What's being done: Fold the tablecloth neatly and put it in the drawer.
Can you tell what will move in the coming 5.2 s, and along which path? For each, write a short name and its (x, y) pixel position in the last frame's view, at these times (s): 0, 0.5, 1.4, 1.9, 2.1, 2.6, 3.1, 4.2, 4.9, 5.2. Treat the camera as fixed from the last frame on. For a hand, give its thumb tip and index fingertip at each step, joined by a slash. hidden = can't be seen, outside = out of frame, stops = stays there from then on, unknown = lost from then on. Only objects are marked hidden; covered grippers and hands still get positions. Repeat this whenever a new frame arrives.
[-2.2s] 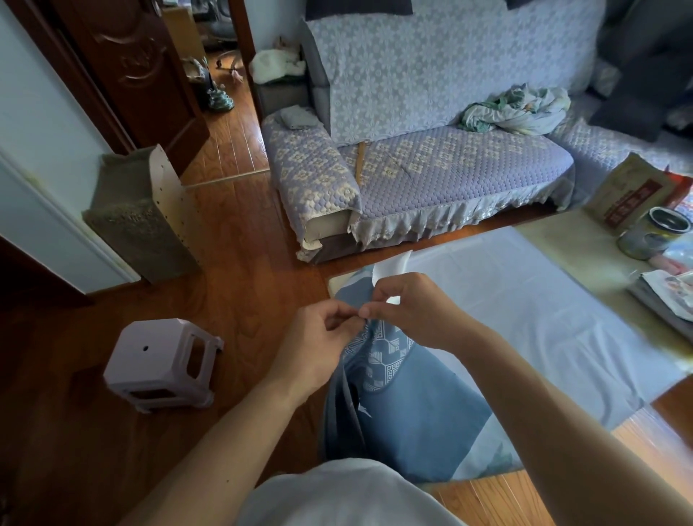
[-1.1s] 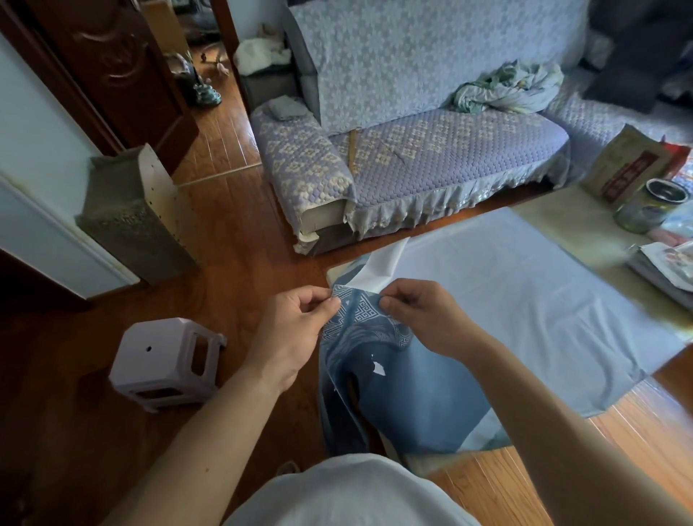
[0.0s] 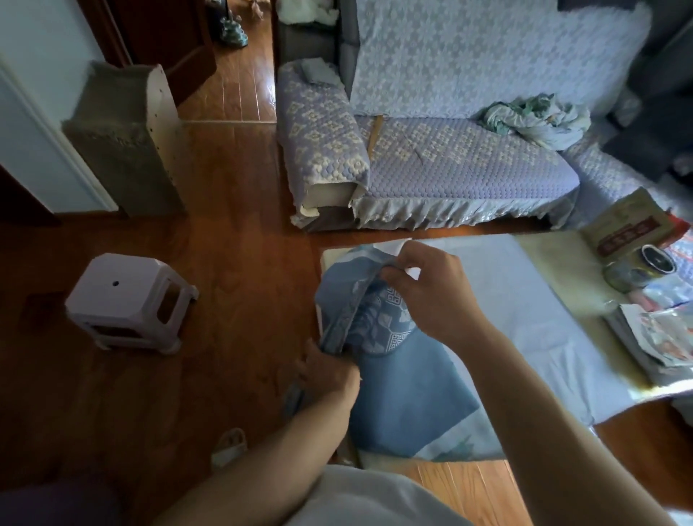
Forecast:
blue patterned tablecloth: (449, 363) (425, 345) (331, 319) (326, 318) (332, 316) (315, 308) (290, 334) (438, 352) (394, 313) (398, 308)
left hand: (347, 347)/(312, 339) (283, 361)/(288, 363) (168, 361)/(173, 355) (196, 376)/(187, 362) (211, 364)/(207, 362) (132, 353)/(142, 348) (239, 304)/(243, 274) (286, 275)/(296, 285) (265, 252)/(263, 269) (233, 212)/(246, 225)
right hand: (385, 267)/(397, 274) (465, 252)/(482, 271) (423, 238)/(431, 253) (419, 247)/(426, 258) (429, 247)/(438, 257) (424, 207)/(422, 195) (261, 257)/(264, 250) (433, 270)/(418, 267) (343, 261)/(315, 251) (356, 259)/(354, 249)

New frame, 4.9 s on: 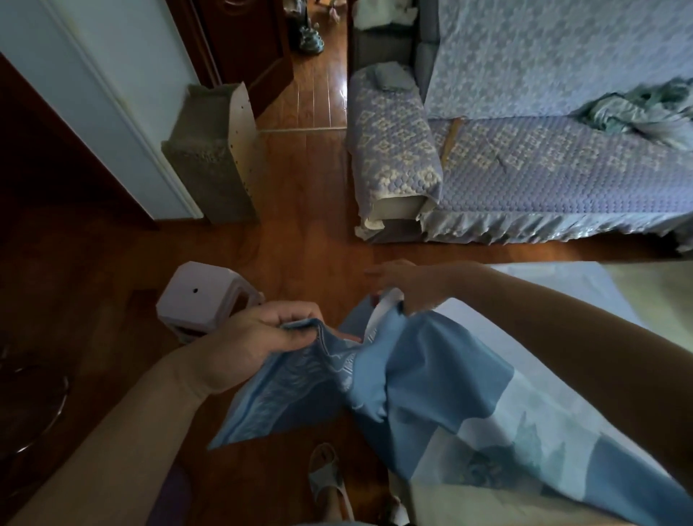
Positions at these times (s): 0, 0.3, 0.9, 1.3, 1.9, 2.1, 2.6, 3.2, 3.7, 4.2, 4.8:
blue patterned tablecloth: (466, 401) (472, 396) (452, 343) (478, 279) (550, 266) (534, 277) (464, 312) (419, 274) (381, 315) (324, 337) outside
left hand: (316, 331)/(314, 347) (286, 280)/(298, 296) outside unknown
right hand: (407, 313)/(375, 298) (421, 312)/(420, 300) (497, 237)/(512, 213) (514, 184)/(505, 180) (538, 77)/(638, 62) (558, 83)/(562, 127) (468, 251)/(493, 289) (509, 204)/(535, 190) (475, 255)/(503, 265) (474, 250)/(480, 271) outside

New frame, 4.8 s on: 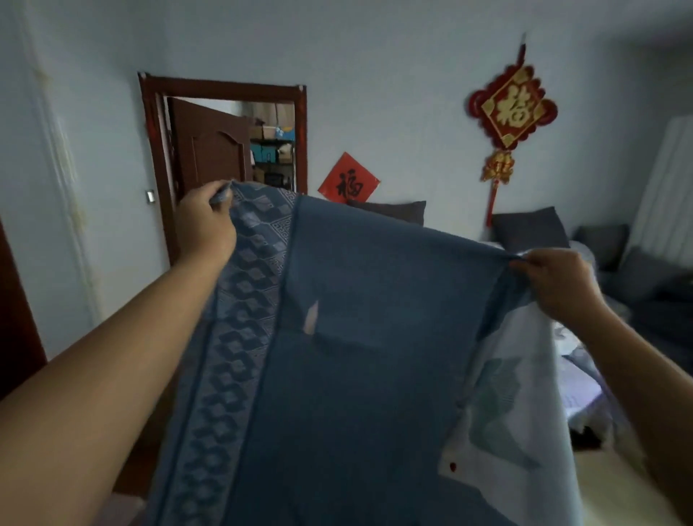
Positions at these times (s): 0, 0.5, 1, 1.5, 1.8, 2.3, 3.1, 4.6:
blue patterned tablecloth: (384, 396) (479, 497) outside outside (546, 521) (630, 376) (572, 368) (602, 355)
left hand: (225, 192)/(225, 180) (307, 257)/(313, 262) outside outside (444, 350)/(440, 351) (549, 131)/(532, 126) (563, 141)/(557, 142) (580, 112)/(571, 127)
right hand: (511, 262)/(511, 272) (541, 447)/(544, 451) outside outside (567, 402)/(566, 402) (676, 327)/(670, 310) (580, 343)/(569, 315) (596, 360)/(596, 376)

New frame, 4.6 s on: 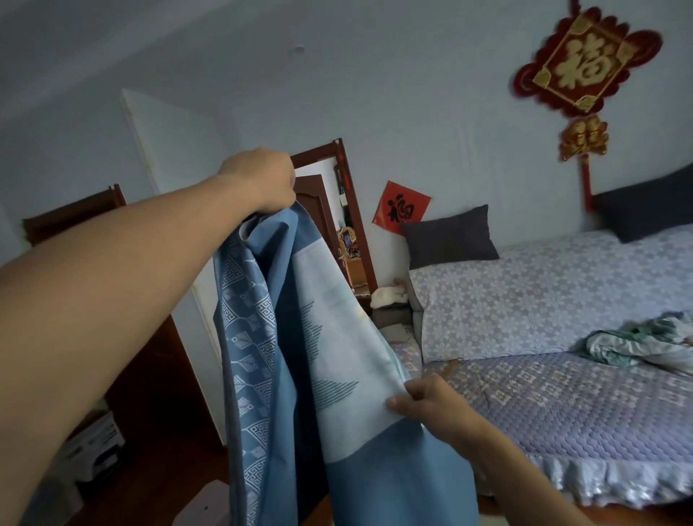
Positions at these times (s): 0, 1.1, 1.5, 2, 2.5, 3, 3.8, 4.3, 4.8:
blue patterned tablecloth: (336, 396) (377, 398) (408, 443) (435, 363) outside outside outside outside outside
left hand: (279, 193)/(288, 202) (243, 263)/(248, 261) (253, 331)/(260, 328) (284, 282)/(297, 276) outside outside outside outside outside
right hand: (382, 399)/(398, 416) (543, 380)/(548, 394) (535, 338)/(539, 351) (600, 267)/(611, 271) outside outside outside outside outside

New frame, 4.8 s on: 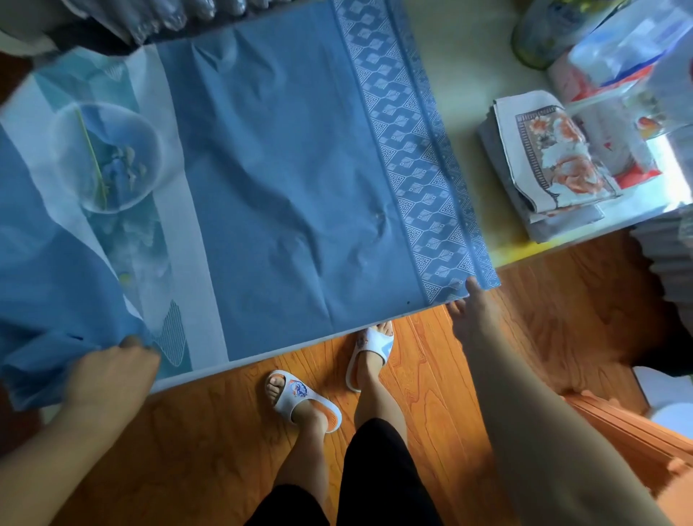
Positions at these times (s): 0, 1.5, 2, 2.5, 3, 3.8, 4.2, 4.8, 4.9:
blue patterned tablecloth: (211, 206) (210, 220) outside hidden hidden outside outside outside outside
left hand: (137, 366)/(148, 356) outside outside unknown
right hand: (463, 277)/(464, 284) (452, 279)/(460, 271) outside unknown

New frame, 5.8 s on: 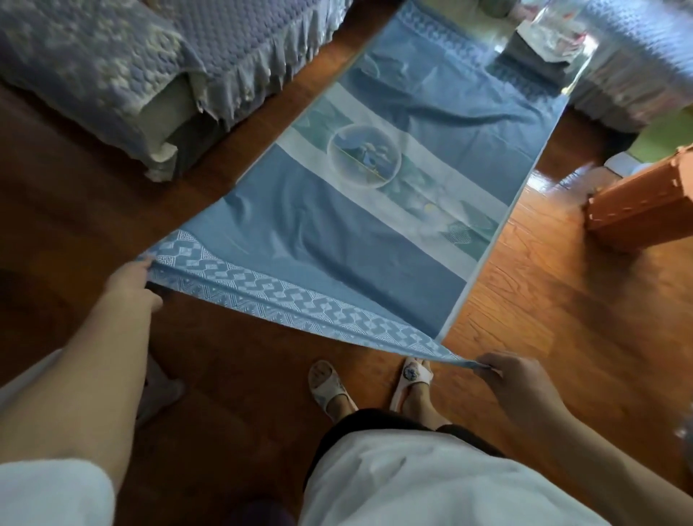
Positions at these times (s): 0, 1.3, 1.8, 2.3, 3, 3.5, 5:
blue patterned tablecloth: (384, 190) (368, 212) (368, 215) (366, 225) (360, 237) (362, 233) (391, 200)
right hand: (478, 375)/(470, 371) (429, 459)/(436, 474) (428, 460)/(429, 458) (413, 484)/(418, 481) (435, 508)/(437, 496) (425, 496)/(429, 490) (505, 424)/(503, 399)

